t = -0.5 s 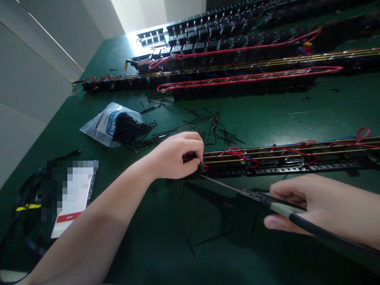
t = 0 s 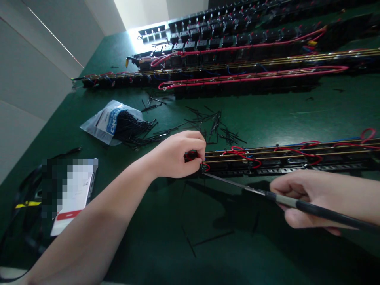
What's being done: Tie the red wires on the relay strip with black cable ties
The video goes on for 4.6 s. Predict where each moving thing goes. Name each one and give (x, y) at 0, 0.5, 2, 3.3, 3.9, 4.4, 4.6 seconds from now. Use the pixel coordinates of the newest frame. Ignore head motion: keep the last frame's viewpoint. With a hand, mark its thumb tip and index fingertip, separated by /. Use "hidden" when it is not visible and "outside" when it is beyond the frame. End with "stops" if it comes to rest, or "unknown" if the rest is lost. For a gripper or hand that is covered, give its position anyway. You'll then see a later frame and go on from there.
black-handled scissors: (264, 193) (268, 186) (266, 185) hidden (355, 144) (315, 128) (317, 126)
relay strip with red wire loops: (279, 159) (280, 159) (280, 159) (293, 161) (299, 158) (297, 166) (297, 168)
left hand: (197, 159)/(199, 164) (197, 158)/(200, 163) (205, 191)/(210, 178) (198, 137)/(200, 134) (226, 173)/(213, 157) (208, 168)/(204, 158) (207, 168)/(204, 159)
right hand: (268, 217)/(286, 215) (269, 209)/(285, 202) (268, 201)/(286, 206) unknown

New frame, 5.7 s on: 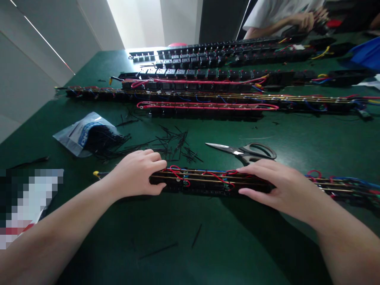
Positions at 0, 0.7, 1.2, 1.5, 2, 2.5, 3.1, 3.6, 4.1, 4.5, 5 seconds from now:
relay strip with red wire loops: (226, 183) (222, 182) (215, 185) (214, 186) (214, 186) (214, 186) (213, 185) (206, 183) (207, 182) (214, 184) (214, 179)
black cable tie: hidden hidden hidden hidden hidden hidden (235, 168) (250, 165) (239, 174) (225, 182) (229, 187)
left hand: (162, 180)/(159, 173) (164, 181)/(163, 165) (176, 177)/(175, 167) (178, 181)/(175, 173) (177, 180)/(175, 173) (176, 179)/(175, 172) (175, 177)/(173, 171) (166, 172)/(163, 170) (171, 177)/(172, 169) (218, 189)/(206, 199) (204, 181)/(205, 176)
right hand: (243, 185)/(237, 173) (242, 186)/(236, 174) (220, 189)/(216, 176) (223, 189)/(218, 174) (230, 180)/(222, 180) (227, 176)/(221, 180) (251, 167)/(248, 163) (258, 167)/(258, 161) (249, 172)/(245, 172) (231, 177)/(226, 177) (225, 182)/(225, 190)

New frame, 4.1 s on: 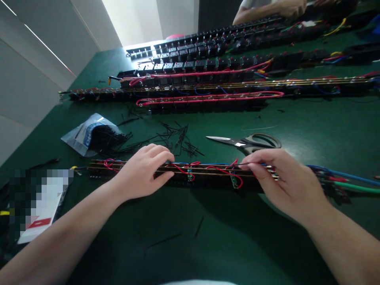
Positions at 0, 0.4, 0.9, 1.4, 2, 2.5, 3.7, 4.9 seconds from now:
relay strip with red wire loops: (208, 175) (215, 176) (216, 170) (215, 170) (214, 172) (214, 173) (213, 168) (218, 167)
black cable tie: (240, 165) (223, 173) (229, 179) (229, 162) (224, 159) (225, 158) (215, 163) hidden
left hand: (173, 171)/(173, 163) (217, 181)/(207, 191) (205, 174)/(207, 169) (203, 174)/(201, 173) (200, 174)/(201, 173) (200, 174)/(201, 173) (207, 178)/(205, 166) (212, 168)/(206, 169)
right hand: (250, 162)/(247, 163) (229, 168)/(225, 168) (225, 174)/(225, 181) (234, 168)/(227, 161) (230, 160)/(228, 156) (229, 159)/(228, 156) (222, 165)/(218, 170) (221, 166)/(218, 170)

